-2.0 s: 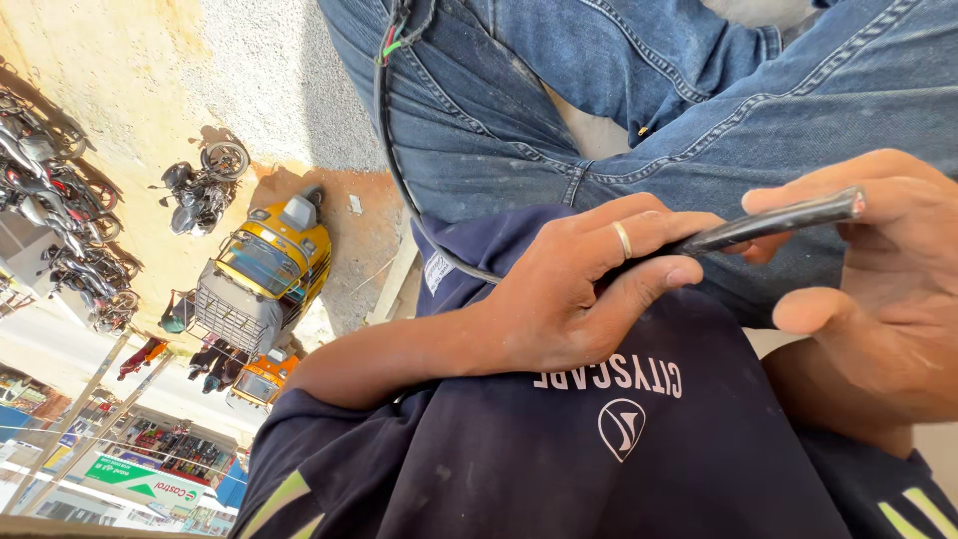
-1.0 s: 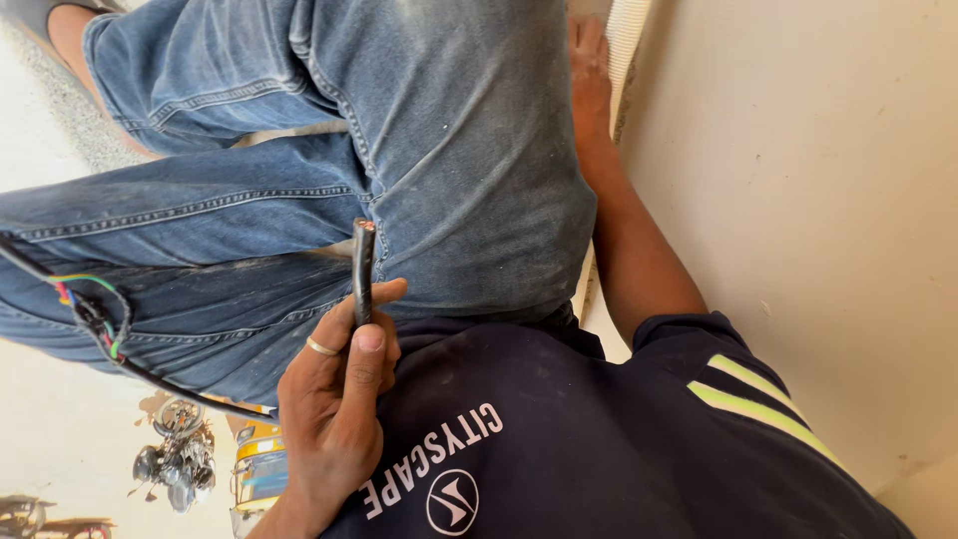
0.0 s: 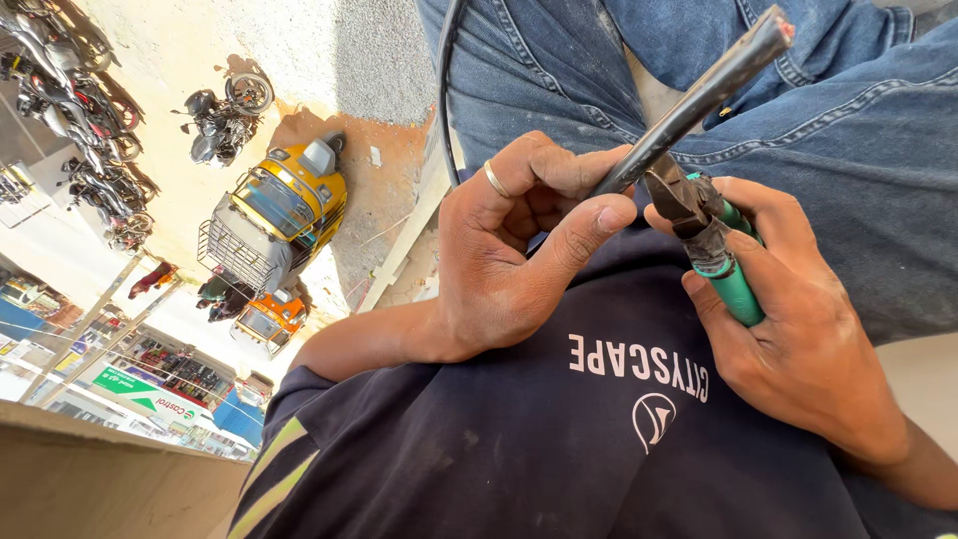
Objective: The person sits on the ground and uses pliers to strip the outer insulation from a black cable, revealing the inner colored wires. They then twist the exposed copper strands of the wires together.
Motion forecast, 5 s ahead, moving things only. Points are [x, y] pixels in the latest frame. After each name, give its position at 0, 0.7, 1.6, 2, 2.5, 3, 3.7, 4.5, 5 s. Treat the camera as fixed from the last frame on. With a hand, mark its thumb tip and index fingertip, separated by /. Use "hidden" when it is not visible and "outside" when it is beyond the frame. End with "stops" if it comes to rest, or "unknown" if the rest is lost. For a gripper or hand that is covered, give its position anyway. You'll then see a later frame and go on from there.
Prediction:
black multi-core cable: [617, 180] [569, 191] [576, 195] [581, 197] [567, 201] [560, 205] [535, 206] [557, 204] [560, 193]
green-handled cutting pliers: [707, 240] [671, 247] [670, 242] [669, 249] [652, 260] [659, 265] [678, 237] [655, 250] [666, 253]
left hand: [628, 211]/[626, 175] [566, 213]/[555, 168] [537, 197]/[561, 250] [543, 201]/[561, 250] [559, 211]/[562, 209] [523, 194]/[513, 273] [491, 196]/[518, 266] [513, 198]/[537, 258] [513, 180]/[513, 259]
right hand: [684, 274]/[664, 217] [627, 274]/[677, 210] [645, 254]/[653, 198] [639, 273]/[644, 196] [632, 279]/[640, 226] [632, 273]/[652, 256] [640, 233]/[648, 213] [638, 251]/[642, 202] [623, 267]/[656, 228]

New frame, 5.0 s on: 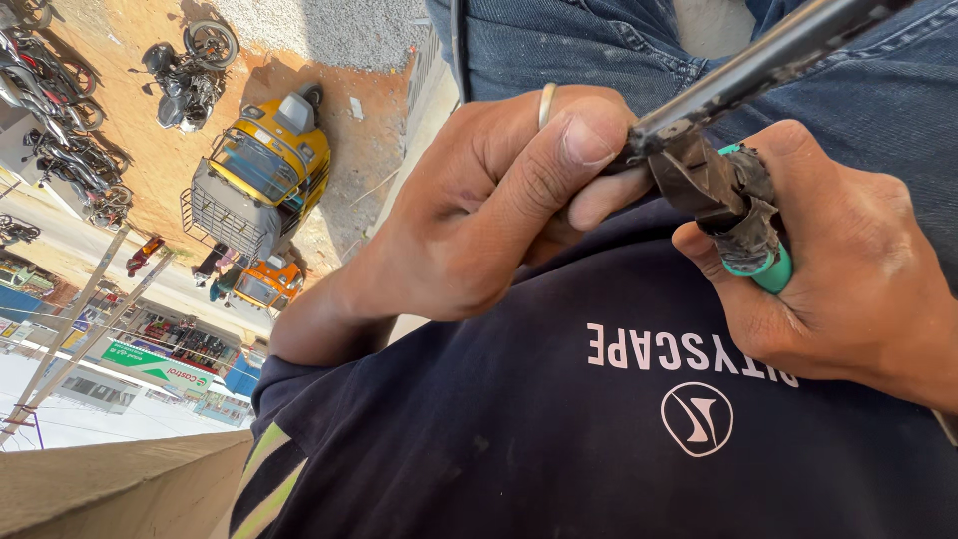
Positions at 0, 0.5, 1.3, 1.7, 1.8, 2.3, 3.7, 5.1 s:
black multi-core cable: [641, 142] [623, 157] [579, 155] [624, 186] [632, 175] [648, 169] [612, 209] [696, 236]
green-handled cutting pliers: [741, 217] [732, 226] [746, 217] [753, 232] [756, 229] [757, 225] [743, 236] [852, 95]
left hand: [577, 125]/[561, 235] [591, 166]/[567, 239] [540, 155]/[563, 178] [557, 172]/[577, 270] [561, 172]/[583, 265] [591, 159]/[556, 280] [547, 211]/[527, 317] [670, 255]/[611, 296]
right hand: [681, 235]/[730, 185] [670, 242]/[708, 188] [688, 233]/[709, 149] [693, 235]/[723, 103] [695, 238]/[733, 113] [693, 240]/[720, 136] [682, 248]/[671, 166] [826, 109]/[743, 166]

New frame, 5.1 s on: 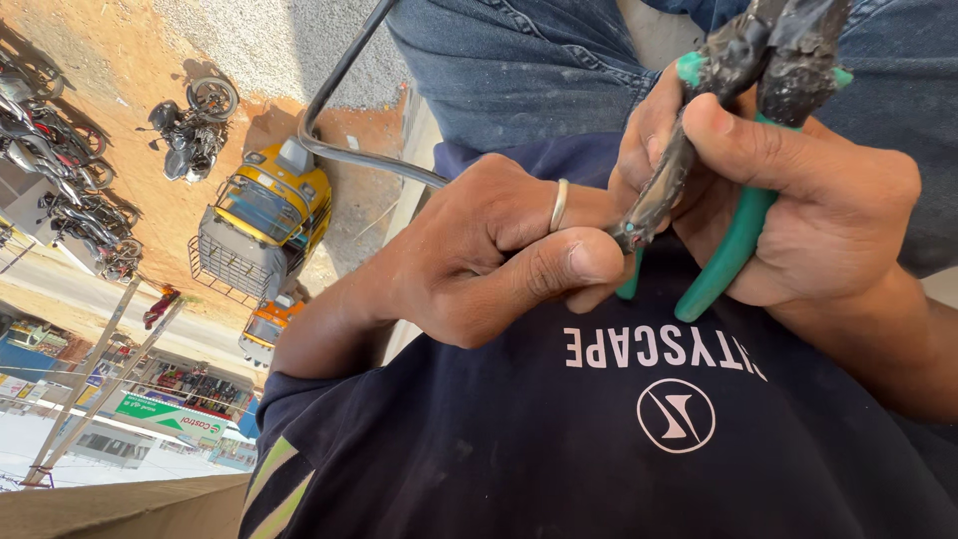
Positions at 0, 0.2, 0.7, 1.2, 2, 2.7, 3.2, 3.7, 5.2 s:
black multi-core cable: [632, 232] [629, 118] [624, 216] [677, 138] [675, 199] [740, 143] [690, 180] [684, 95] [701, 83]
green-handled cutting pliers: [748, 97] [923, 93] [739, 144] outside outside [899, 384] outside outside [759, 155]
left hand: [599, 250]/[566, 294] [658, 156]/[627, 121] [597, 223]/[654, 222] [679, 151]/[668, 97] [695, 220]/[724, 157] [738, 138]/[745, 85] [710, 202]/[684, 174] [673, 130]/[696, 114] [783, 209]/[673, 131]
right hand: [728, 111]/[671, 167] [806, 101]/[763, 125] [683, 198]/[633, 230] [836, 166]/[906, 142] [776, 193]/[838, 148] [740, 243]/[820, 246] [868, 151]/[947, 118] [893, 36]/[871, 28] [707, 202]/[696, 128]

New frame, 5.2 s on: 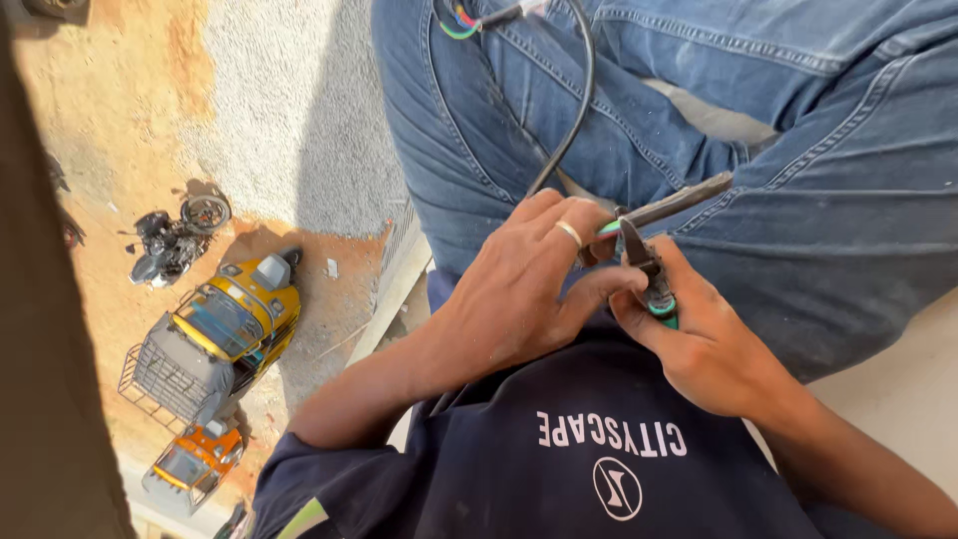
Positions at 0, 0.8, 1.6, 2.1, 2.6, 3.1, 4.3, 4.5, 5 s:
black multi-core cable: [599, 234] [582, 134] [642, 149] [618, 249] [611, 227] [584, 231] [533, 251] [507, 253] [509, 262]
green-handled cutting pliers: [651, 280] [662, 223] [713, 187] [776, 208] [768, 226] [779, 211] [724, 241] [661, 267] [646, 284]
left hand: [646, 301]/[587, 256] [633, 219]/[554, 214] [645, 173]/[677, 125] [627, 267]/[624, 241] [611, 240]/[620, 210] [554, 199]/[595, 242] [573, 267]/[563, 236] [567, 272]/[552, 242] [563, 279]/[553, 249]
right hand: [623, 307]/[613, 260] [636, 243]/[641, 227] [673, 240]/[644, 206] [678, 242]/[693, 209] [717, 241]/[693, 244] [772, 232]/[726, 259] [672, 238]/[674, 232] [623, 263]/[639, 219] [606, 274]/[627, 245]

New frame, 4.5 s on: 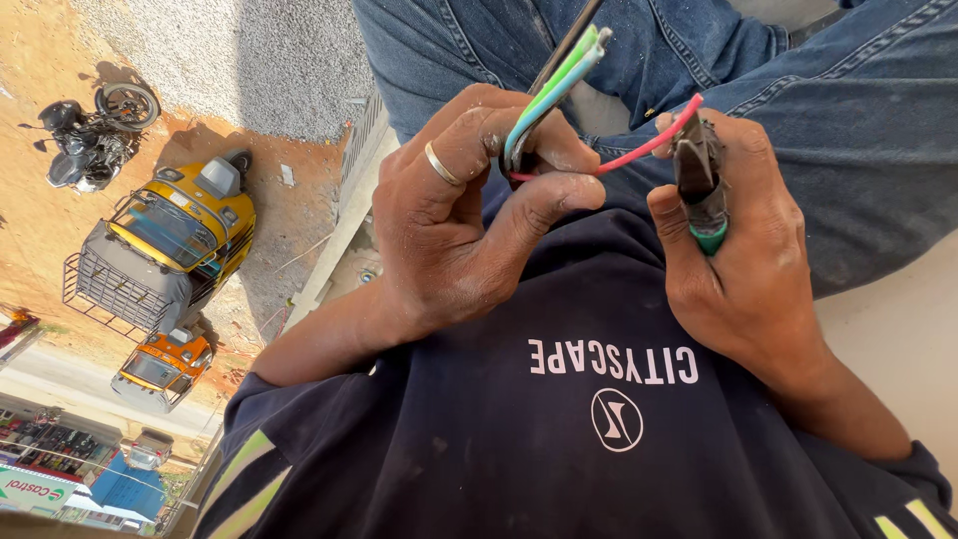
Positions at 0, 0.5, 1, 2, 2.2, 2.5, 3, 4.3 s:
black multi-core cable: [513, 162] [515, 176] [551, 197] [565, 172] [570, 202] [558, 233] [553, 225] [554, 201]
green-handled cutting pliers: [700, 187] [682, 208] [668, 256] [718, 184] [678, 198] [637, 217] [641, 231] [758, 176]
left hand: [596, 191]/[578, 146] [588, 201]/[578, 157] [614, 244]/[540, 214] [563, 193]/[570, 168] [555, 215]/[559, 205] [531, 234]/[541, 235] [559, 239]/[546, 236] [582, 271]/[601, 193]
right hand: [651, 181]/[681, 122] [629, 195]/[664, 156] [615, 259]/[630, 210] [662, 202]/[645, 172] [629, 217]/[627, 159] [612, 236]/[609, 162] [628, 246]/[637, 197] [724, 196]/[691, 157]

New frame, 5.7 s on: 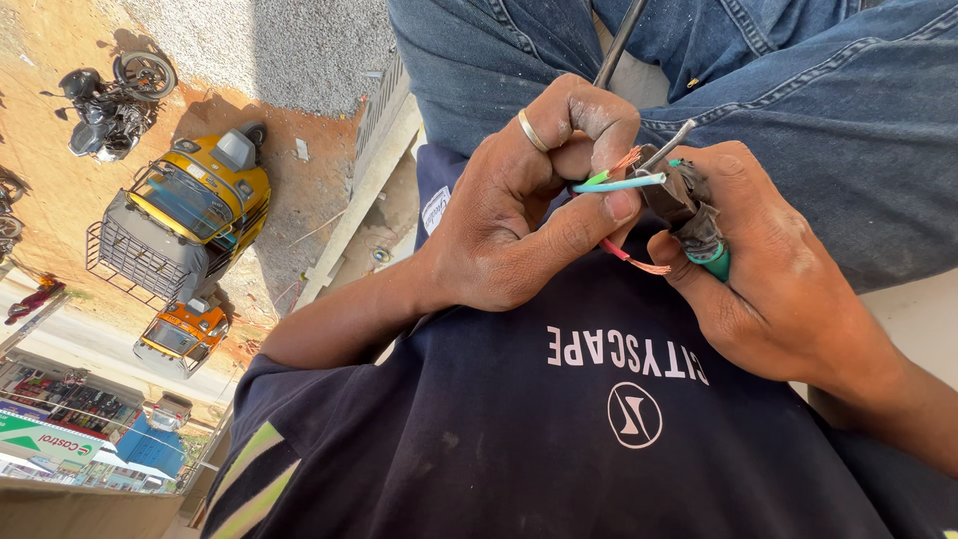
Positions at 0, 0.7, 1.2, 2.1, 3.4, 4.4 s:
black multi-core cable: [584, 183] [551, 204] [610, 133] [618, 160] [601, 141] outside
green-handled cutting pliers: [692, 217] [695, 239] [818, 160] [703, 207] outside hidden
left hand: [625, 202]/[620, 169] [634, 233]/[537, 217] [627, 207]/[585, 152] [640, 182]/[612, 163] [711, 208]/[645, 141] [892, 100]/[872, 20]
right hand: [656, 243]/[659, 167] [654, 273]/[639, 214] [751, 196]/[724, 138] [660, 237]/[665, 172] [799, 191]/[791, 182] outside

